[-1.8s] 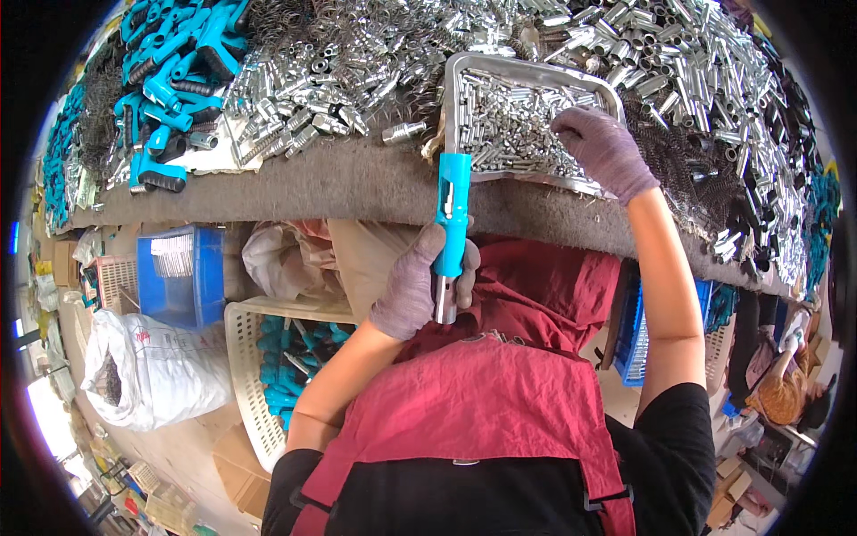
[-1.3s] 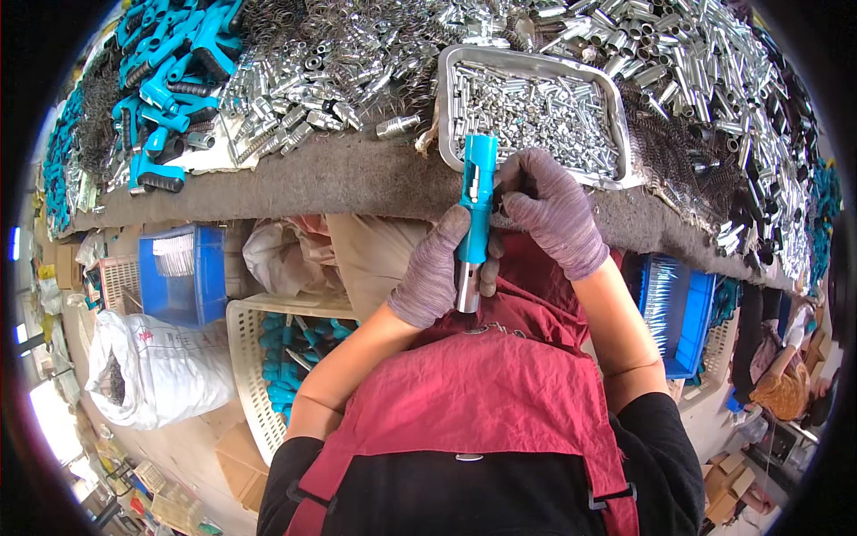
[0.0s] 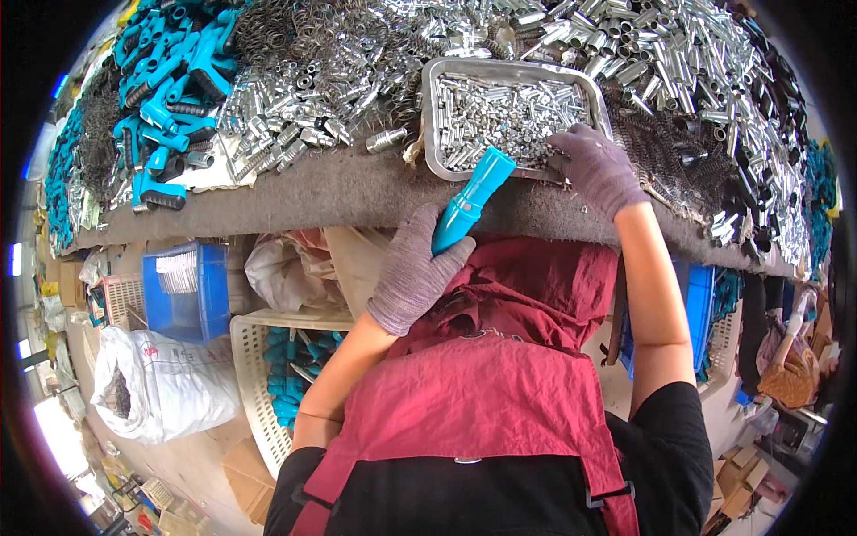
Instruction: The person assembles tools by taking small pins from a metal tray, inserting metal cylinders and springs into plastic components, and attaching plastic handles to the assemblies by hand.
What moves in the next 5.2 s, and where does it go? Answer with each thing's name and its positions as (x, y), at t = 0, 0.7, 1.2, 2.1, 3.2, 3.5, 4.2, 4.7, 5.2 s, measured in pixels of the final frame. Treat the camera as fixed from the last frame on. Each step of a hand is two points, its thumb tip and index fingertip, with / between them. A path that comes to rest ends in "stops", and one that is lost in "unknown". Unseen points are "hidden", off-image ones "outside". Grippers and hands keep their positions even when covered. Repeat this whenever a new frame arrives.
teal plastic barrel with metal end: (466, 206) (460, 198) (482, 193) (489, 171) (448, 158) (447, 153) (486, 212) (483, 256) (419, 186)
black ribbed grip sleeve: hidden hidden hidden hidden hidden hidden (555, 129) (509, 211) (444, 139)
left hand: (464, 240)/(445, 210) (451, 217)/(449, 180) (479, 221)/(470, 183) (457, 200)/(502, 170) (419, 179)/(457, 149) (416, 176)/(456, 146) (467, 209)/(494, 199) (484, 237)/(508, 237) (421, 185)/(419, 140)
right hand: (556, 156)/(556, 147) (509, 184)/(512, 175) (495, 205)/(504, 201) (491, 171)/(482, 149) (543, 7)/outside (563, 4)/(571, 1) (585, 141)/(544, 103) (499, 178)/(507, 182) (456, 78)/(449, 77)

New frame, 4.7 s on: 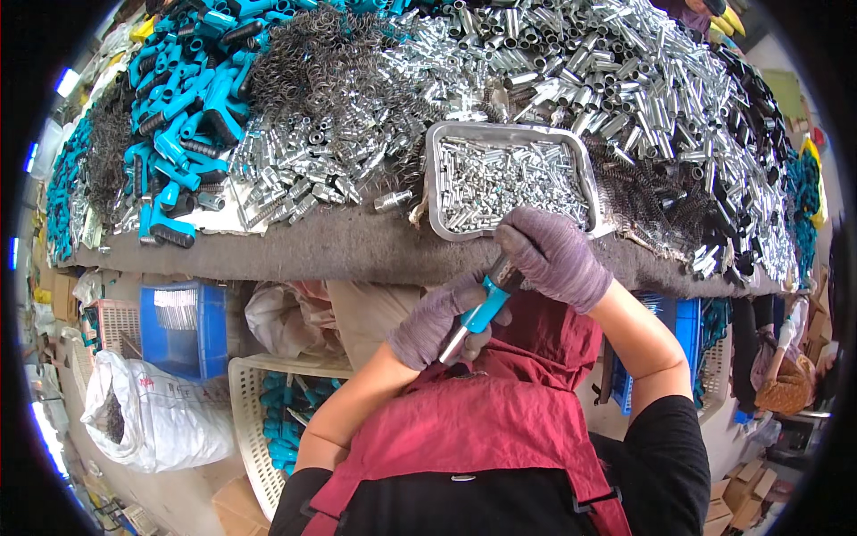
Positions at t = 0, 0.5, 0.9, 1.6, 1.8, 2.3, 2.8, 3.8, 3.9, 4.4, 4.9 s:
teal plastic barrel with metal end: (485, 308) (427, 246) (388, 207) (371, 210) (338, 230) (325, 237) (379, 217) (410, 234) (410, 235) (424, 233) (498, 334)
black ribbed grip sleeve: (508, 268) (450, 203) (408, 167) (389, 171) (332, 216) (316, 226) (402, 187) (441, 214) (446, 218) (455, 214) (531, 317)
short metal insert: hidden hidden hidden (377, 132) (322, 191) (300, 211) (419, 161) hidden hidden hidden hidden
teal pistol-grip handle: hidden hidden hidden hidden hidden (217, 92) (423, 73) (493, 168) (498, 173) (536, 183) (586, 263)
left hand: (486, 292)/(506, 290) (430, 245)/(426, 202) (400, 213)/(382, 169) (397, 221)/(367, 177) (348, 226)/(321, 192) (343, 233)/(331, 210) (396, 224)/(393, 196) (425, 245)/(405, 208) (423, 253)/(410, 218) (440, 249)/(429, 205) (513, 345)/(511, 329)
right hand: (500, 239)/(506, 242) (463, 147)/(455, 144) (495, 100)/(500, 93) (381, 137)/(372, 112) (256, 116)/(251, 98) (223, 118)/(225, 98) (435, 95)/(425, 38) (481, 200)/(481, 158) (488, 210)/(486, 165) (528, 149)/(518, 141) (546, 149)/(512, 160)

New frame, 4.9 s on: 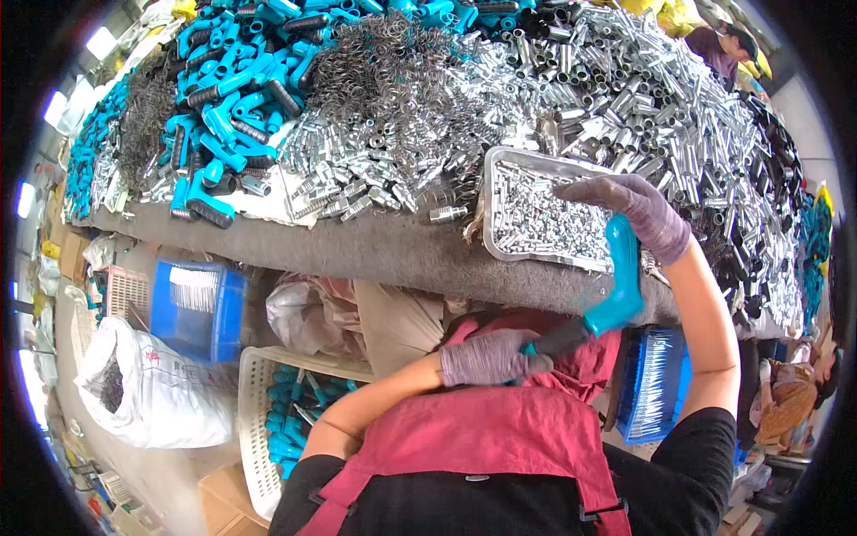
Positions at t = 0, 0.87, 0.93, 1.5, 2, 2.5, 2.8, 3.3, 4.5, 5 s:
teal plastic barrel with metal end: (530, 351) (519, 360) (510, 347) (424, 273) (408, 267) (485, 276) (512, 278) (514, 284) stops
black ribbed grip sleeve: (562, 338) (548, 348) (541, 335) (460, 302) hidden hidden hidden hidden hidden hidden
teal pistol-grip handle: (621, 292) (606, 304) (604, 293) (524, 348) (430, 344) (456, 343) (468, 342) (456, 349) stops
stepped metal nozzle: (447, 213) (447, 213) (447, 213) (447, 213) (447, 212) (527, 234) (553, 244) (559, 258) stops
left hand: (545, 362)/(541, 348) (530, 364)/(522, 345) (525, 360)/(519, 346) (425, 276)/(431, 246) (431, 273)/(424, 252) (513, 285)/(496, 266) (538, 286)/(519, 264) (540, 292)/(527, 264) (537, 298)/(523, 269) (533, 302)/(522, 274)
right hand: (605, 188)/(568, 192) (623, 222)/(572, 211) (618, 224)/(572, 217) (515, 319)/(502, 338) (459, 217)/(458, 203) (537, 235)/(522, 222) (550, 257)/(554, 231) (558, 262)/(566, 242) (565, 275)/(557, 246) (560, 266)/(558, 244)

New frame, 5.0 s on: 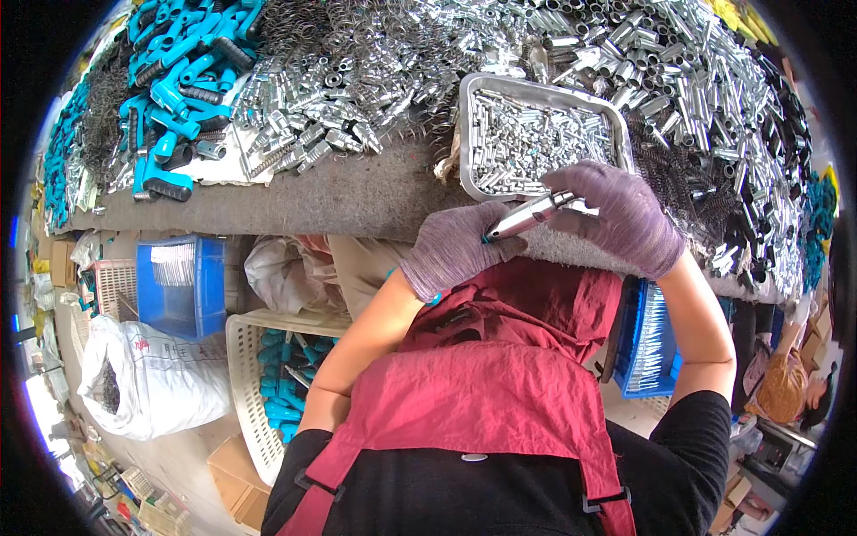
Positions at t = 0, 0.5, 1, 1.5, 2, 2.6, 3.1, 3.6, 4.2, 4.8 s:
teal plastic barrel with metal end: (493, 233) (490, 243) (482, 285) hidden hidden hidden hidden hidden hidden hidden
teal pistol-grip handle: (434, 299) (402, 281) (531, 310) (528, 298) (525, 290) (526, 284) (527, 282) (527, 287) hidden hidden
stepped metal nozzle: (552, 202) (539, 218) hidden hidden hidden hidden hidden hidden hidden hidden
left hand: (522, 249)/(508, 217) (518, 262)/(512, 233) (469, 274)/(476, 278) (503, 291)/(513, 292) (502, 286)/(512, 288) (500, 278)/(511, 282) (500, 276)/(509, 281) (507, 292)/(513, 285) (529, 279)/(525, 273) (524, 295)/(534, 286)
right hand: (553, 210)/(550, 183) (533, 247)/(531, 211) (524, 324)/(528, 287) (523, 309)/(527, 287) (521, 301)/(525, 278) (520, 292)/(529, 270) (520, 291)/(529, 263) (523, 300)/(533, 277) (515, 262)/(516, 240) (481, 247)/(484, 222)

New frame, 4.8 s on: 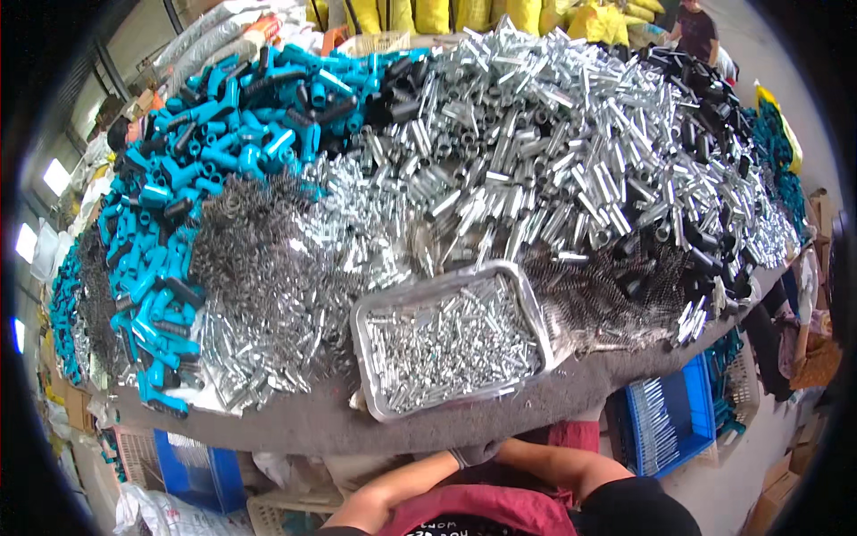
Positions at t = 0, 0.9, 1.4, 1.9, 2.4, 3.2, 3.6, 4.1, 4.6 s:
teal plastic barrel with metal end: hidden (424, 438) (303, 493) hidden hidden hidden hidden hidden hidden
black ribbed grip sleeve: hidden (459, 438) (335, 496) hidden hidden hidden hidden hidden hidden
teal pistol-grip handle: hidden (501, 439) (377, 507) hidden hidden hidden hidden hidden hidden
wide slotted metal cylinder: hidden hidden hidden hidden hidden (376, 302) (370, 320) (350, 392) (365, 450)
narrow metal tube: hidden hidden hidden hidden hidden hidden hidden (383, 381) (326, 415)
left hand: (502, 445)/(511, 434) (383, 394)/(391, 384) (316, 490)/(328, 487) (356, 514)/(344, 506) (272, 476)/(269, 470) (357, 292)/(379, 291) (363, 325)/(363, 303) (328, 402)/(343, 386) (360, 447)/(366, 428)
right hand: (447, 419)/(443, 397) (490, 466)/(477, 436) (387, 517)/(365, 477) (414, 513)/(403, 496) (446, 348)/(436, 333) (451, 156)/(447, 152) (492, 163)/(484, 147) (431, 363)/(409, 334) (422, 206)/(414, 195)

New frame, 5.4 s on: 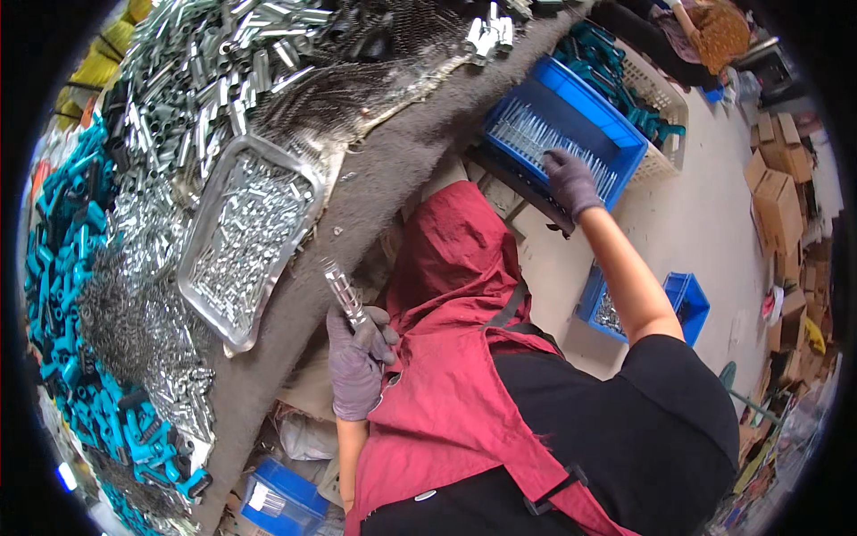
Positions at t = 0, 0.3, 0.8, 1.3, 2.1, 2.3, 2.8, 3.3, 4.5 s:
wide slotted metal cylinder: (359, 322) (380, 322) (386, 323) (352, 322) (342, 362) (355, 364) (358, 360) (280, 366) (222, 442)
narrow metal tube: (340, 287) (363, 284) (379, 285) (346, 273) (336, 318) (344, 323) (347, 315) (258, 345) (198, 431)
coil spring: (336, 280) (358, 276) (377, 281) (345, 267) (336, 315) (343, 319) (347, 312) (256, 343) (195, 430)
thin metal rod with thick head: hidden hidden hidden (378, 296) (330, 189) (331, 247) (324, 293) hidden hidden
left hand: (369, 318)/(362, 300) (396, 325)/(373, 301) (395, 332)/(373, 300) (368, 336)/(352, 284) (327, 354)/(342, 330) (329, 361)/(371, 342) (338, 355)/(375, 348) (280, 387)/(277, 342) (216, 450)/(216, 433)
right hand: (541, 162)/(542, 160) (568, 166)/(572, 169) (556, 154)/(565, 151) (385, 309)/(367, 306) (331, 137)/(318, 151) (315, 192)/(306, 201) (304, 268)/(312, 273) (227, 326)/(235, 323) (108, 413)/(105, 405)

